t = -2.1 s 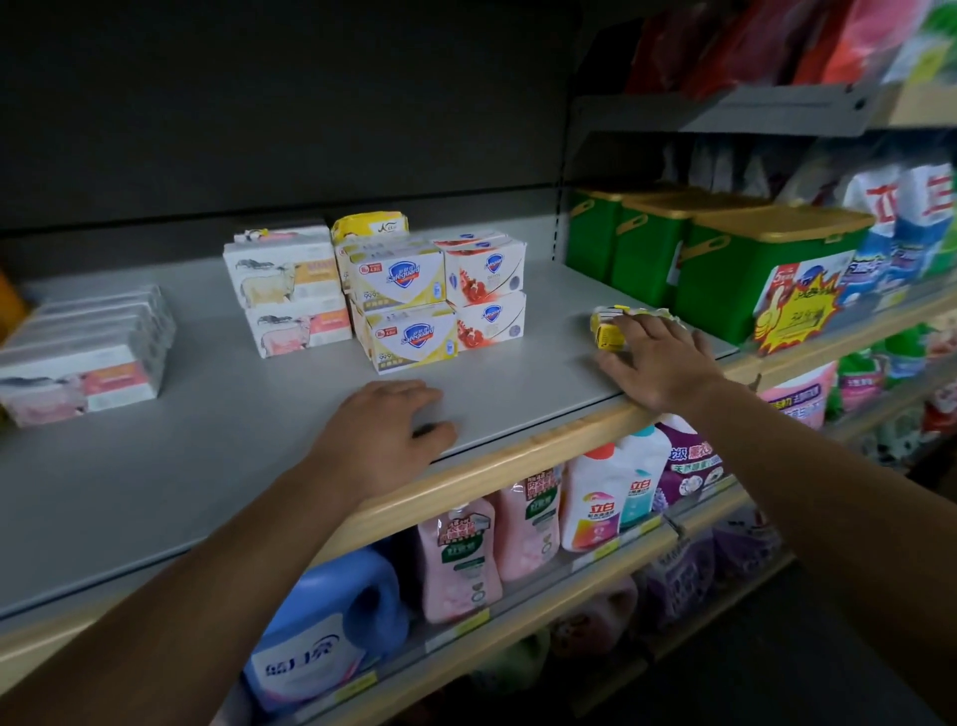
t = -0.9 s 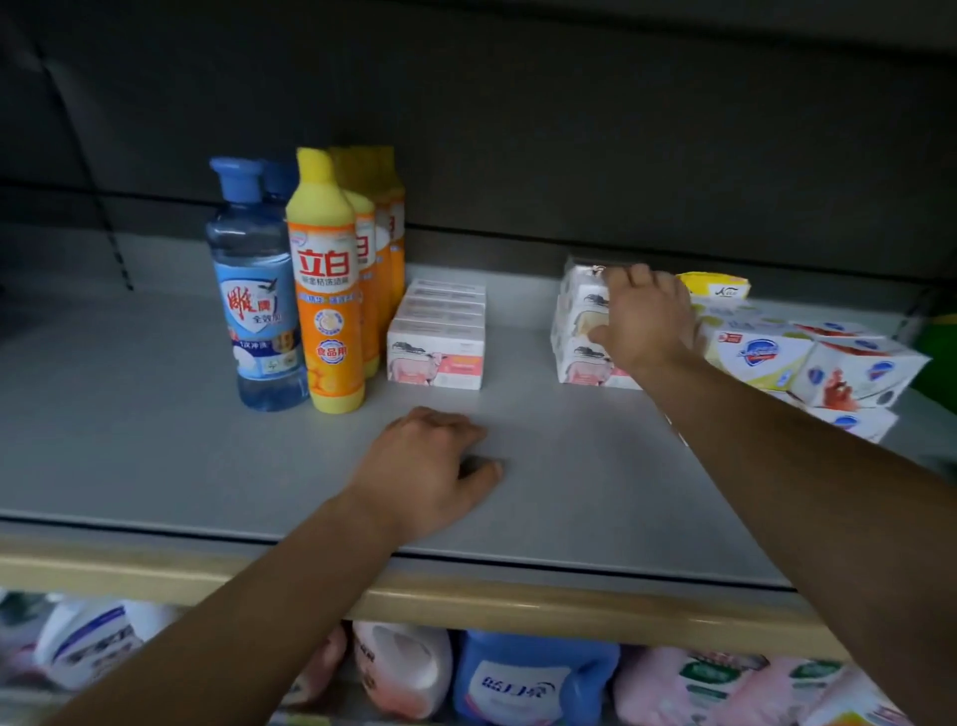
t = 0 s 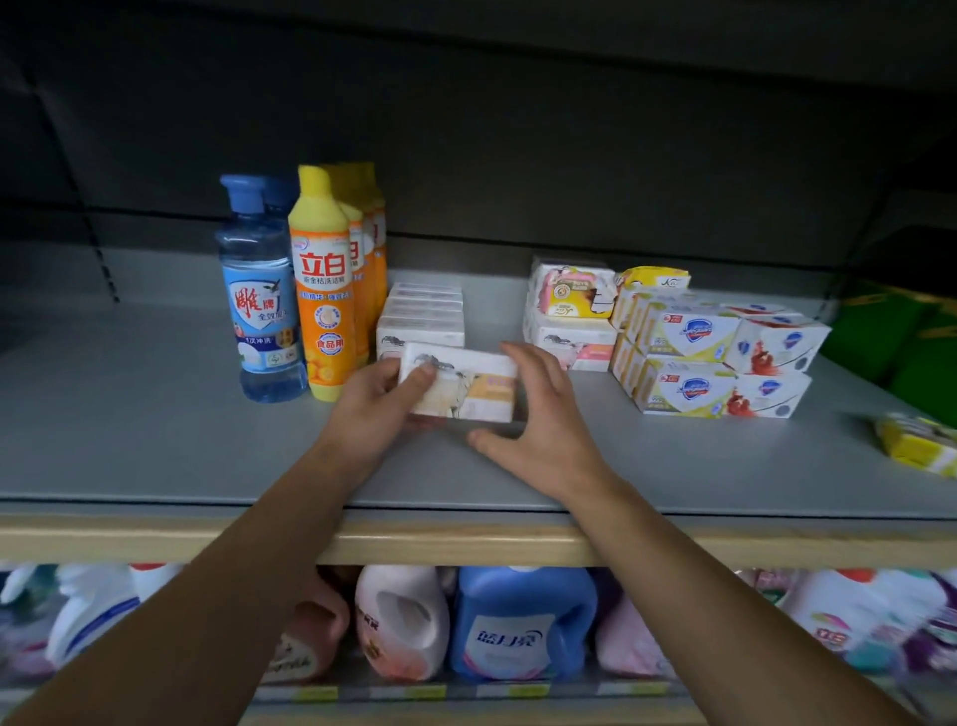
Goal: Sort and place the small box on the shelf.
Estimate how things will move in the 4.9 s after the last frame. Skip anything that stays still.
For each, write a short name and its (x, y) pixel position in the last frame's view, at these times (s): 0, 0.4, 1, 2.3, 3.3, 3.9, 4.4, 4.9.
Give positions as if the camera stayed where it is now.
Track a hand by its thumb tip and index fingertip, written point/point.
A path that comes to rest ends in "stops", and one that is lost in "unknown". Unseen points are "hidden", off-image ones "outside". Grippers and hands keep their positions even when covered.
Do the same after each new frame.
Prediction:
white and yellow soap box: (459, 383) (460, 389) (476, 393) (472, 401) (452, 378) (452, 367) (453, 365) (417, 354)
left hand: (431, 366)/(441, 373) (420, 349)/(433, 370) (439, 366)/(431, 351) (453, 389)/(436, 346) (438, 380)/(447, 334) (432, 371)/(443, 327) (437, 373)/(449, 325) (458, 432)/(446, 412)
right hand: (473, 432)/(498, 347) (485, 410)/(496, 368) (508, 391)/(518, 361) (503, 399)/(505, 385) (546, 424)/(554, 401) (545, 424)/(553, 401) (548, 425)/(553, 403) (546, 388)/(557, 353)

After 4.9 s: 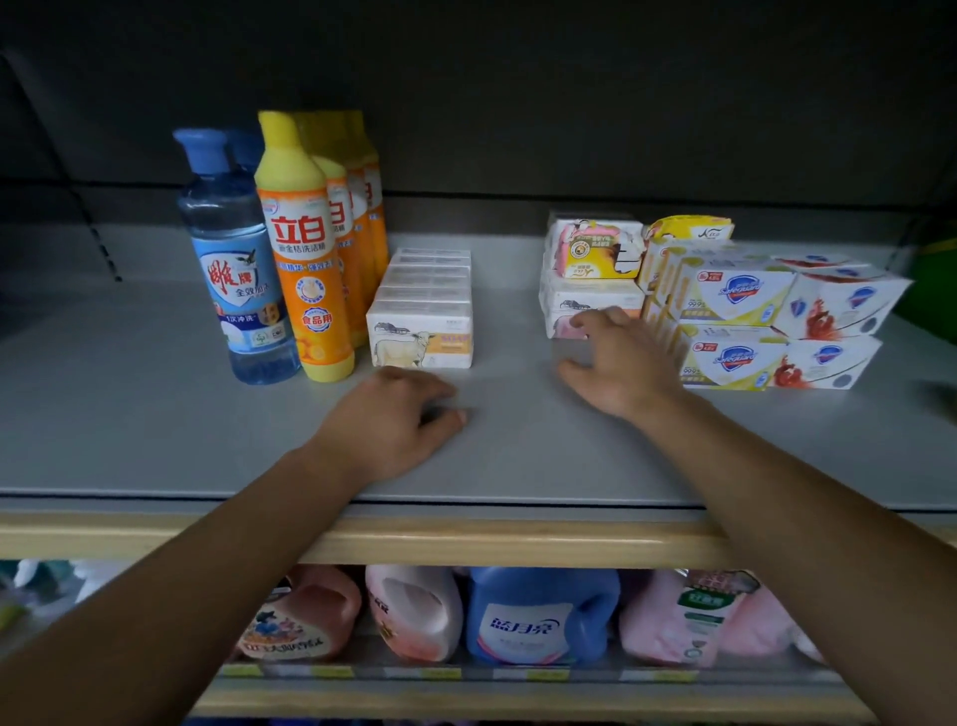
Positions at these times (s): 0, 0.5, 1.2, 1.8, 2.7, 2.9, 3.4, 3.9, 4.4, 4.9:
white and pink soap box: (586, 311) (548, 324) (468, 393) (467, 380) (478, 369) (465, 372) (469, 387) (466, 388) (454, 243) (431, 234)
left hand: (460, 413)/(449, 390) (459, 401)/(451, 391) (427, 376)/(440, 358) (410, 327)/(418, 386) (430, 382)/(435, 336) (426, 369)/(429, 360) (436, 375)/(436, 352) (435, 386)/(430, 342) (389, 408)/(375, 411) (397, 414)/(397, 381)
right hand: (561, 361)/(574, 320) (560, 327)/(547, 284) (481, 377)/(473, 343) (514, 343)/(494, 375) (500, 396)/(519, 348) (490, 405)/(506, 363) (489, 396)/(508, 350) (481, 395)/(486, 341) (464, 254)/(477, 214) (440, 230)/(453, 218)

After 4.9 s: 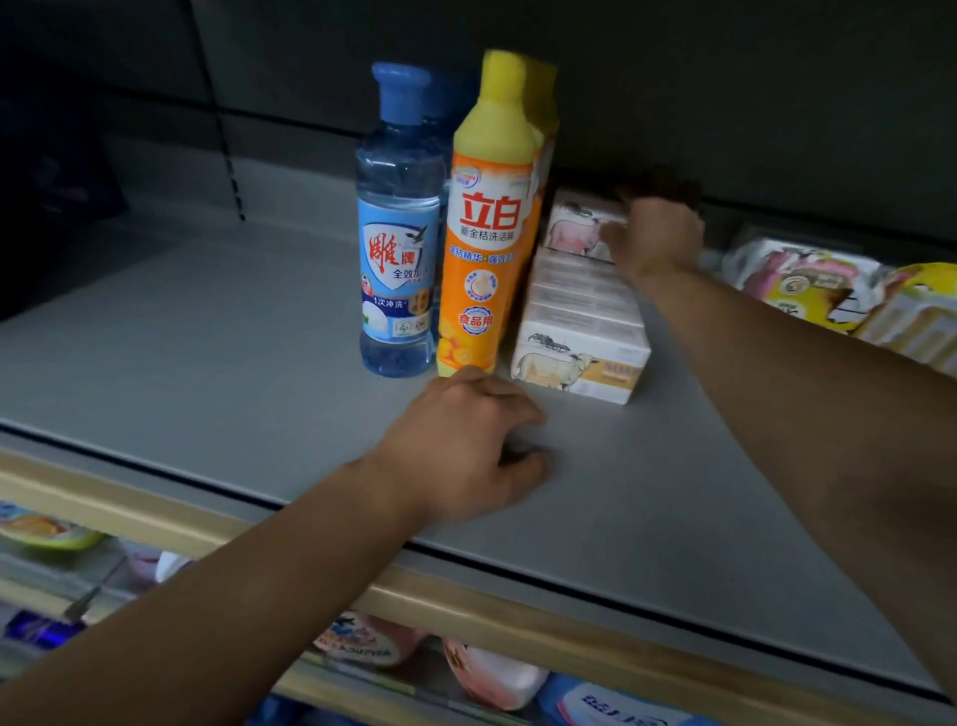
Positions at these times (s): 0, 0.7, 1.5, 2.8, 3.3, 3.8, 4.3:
yellow and pink soap packet: (808, 284) (808, 284) (808, 284) (827, 296) (768, 455) (741, 477) (763, 477)
left hand: (552, 457)/(547, 410) (549, 454)/(546, 404) (620, 453)/(631, 396) (798, 309)/(798, 259) (716, 470)/(750, 421) (696, 492)/(725, 440) (720, 506)/(706, 409)
right hand: (604, 225)/(619, 213) (604, 223)/(615, 212) (793, 507)/(795, 461) (801, 507)/(794, 463) (781, 516)/(839, 396) (760, 514)/(772, 462) (795, 478)/(807, 437)

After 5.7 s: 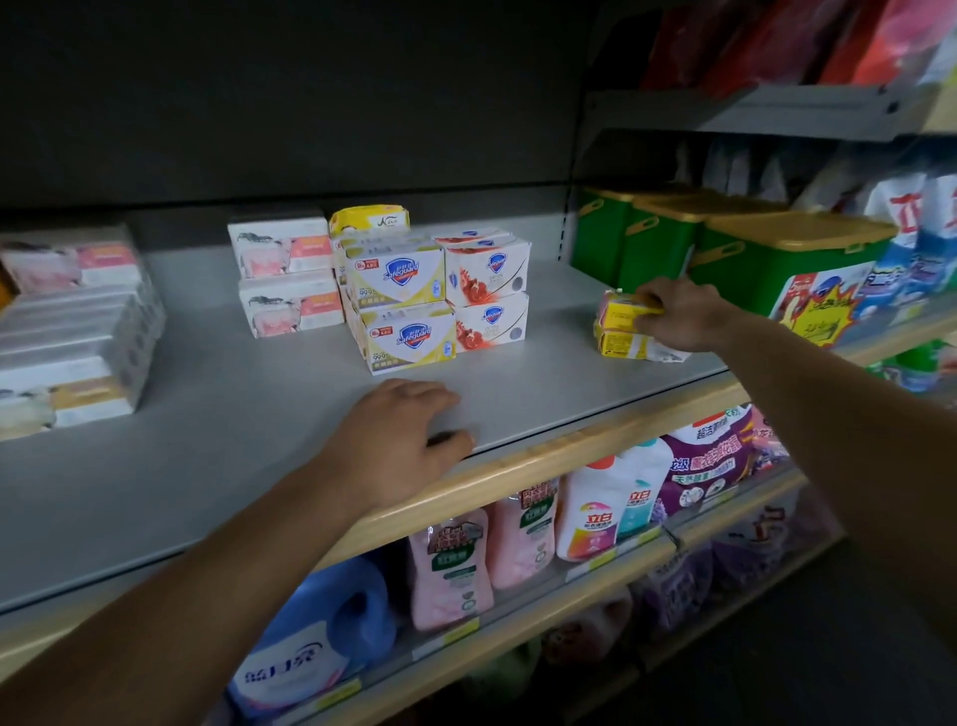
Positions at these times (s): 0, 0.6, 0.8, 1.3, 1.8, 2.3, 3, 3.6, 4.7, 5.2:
yellow and pink soap packet: (631, 314) (607, 313) stops
white and pink soap box: (293, 307) (293, 307) (293, 307) (259, 307) (239, 339) (90, 446) (79, 435) (97, 427) (104, 432) (124, 439)
left hand: (473, 436)/(458, 391) (267, 439)/(266, 406) (127, 475)/(119, 449) (103, 472)/(120, 462) (107, 480)/(124, 447) (56, 465)/(45, 419) outside/(27, 448) (8, 434)/(12, 385) (20, 449)/(32, 404) (49, 455)/(64, 410)
right hand: (631, 318)/(641, 294) (344, 333)/(353, 282) (235, 335)/(245, 286) (241, 334)/(246, 284) (239, 337)/(215, 300) (88, 456)/(57, 404) (105, 396)/(134, 434) (145, 427)/(138, 364) (143, 418)/(158, 370) (146, 435)/(158, 372)

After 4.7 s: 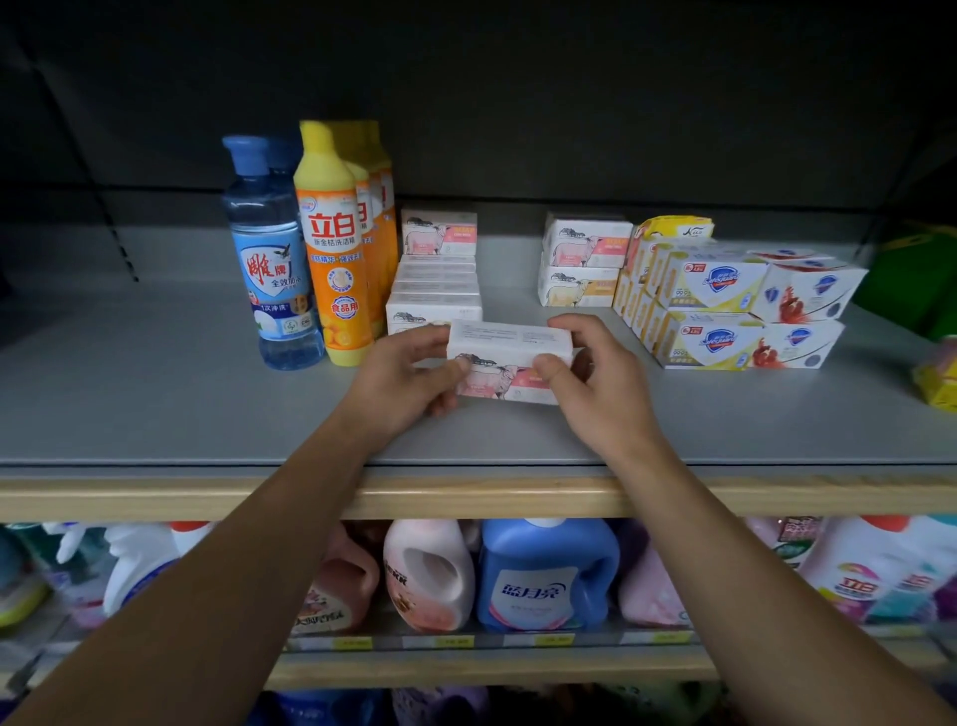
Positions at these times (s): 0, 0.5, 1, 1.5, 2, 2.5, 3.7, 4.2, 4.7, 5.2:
white and pink soap box: (508, 362) (507, 371) (493, 284) (434, 231) (429, 241) stops
white and pink soap box: (588, 242) (588, 242) (588, 242) (588, 242) (588, 242) (588, 242) (593, 243) (600, 242) (512, 345) (464, 355)
left hand: (464, 361)/(475, 331) (469, 370)/(472, 341) (437, 400)/(424, 370) (439, 397)/(428, 358) (437, 400)/(429, 359) (436, 398)/(424, 368) (578, 254)/(558, 225) (584, 260)/(572, 227) (495, 368)/(488, 323) (439, 357)/(433, 328)
right hand: (538, 358)/(548, 326) (528, 372)/(537, 327) (507, 297)/(515, 250) (439, 227)/(454, 210) (437, 235)/(444, 219) (491, 283)/(500, 251) (598, 379)/(599, 361) (598, 383)/(599, 364) (565, 385)/(575, 338) (493, 397)/(515, 300)

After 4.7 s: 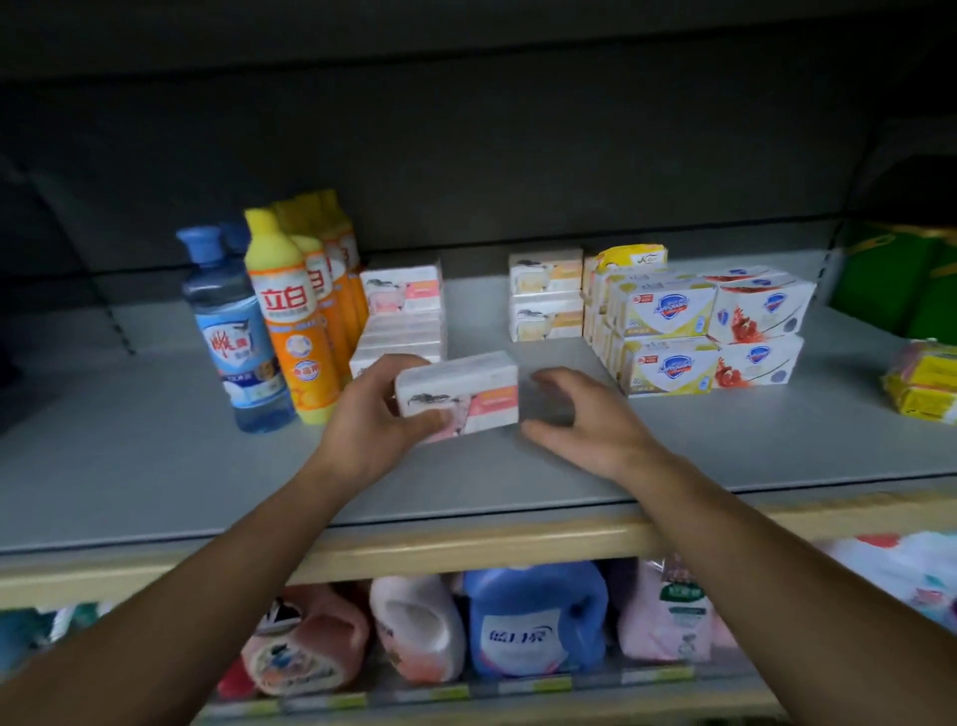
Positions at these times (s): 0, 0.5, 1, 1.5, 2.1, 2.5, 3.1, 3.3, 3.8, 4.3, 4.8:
white and pink soap box: (458, 397) (414, 410) (414, 417) (432, 414) (415, 418) (412, 416) (431, 428) (422, 429) (398, 285) (385, 298) (380, 298)
left hand: (446, 419)/(434, 377) (391, 413)/(388, 384) (368, 387)/(392, 406) (407, 438)/(392, 376) (382, 405)/(381, 403) (400, 439)/(390, 398) (392, 427)/(383, 376) (374, 455)/(370, 424) stops
right hand: (520, 428)/(531, 378) (447, 447)/(460, 351) (457, 378)/(443, 402) (477, 398)/(479, 367) (458, 435)/(455, 395) (453, 434)/(454, 389) (450, 427)/(459, 371) (439, 435)/(440, 386) (415, 292)/(412, 249) (395, 295)/(395, 265) (409, 301)/(419, 268)

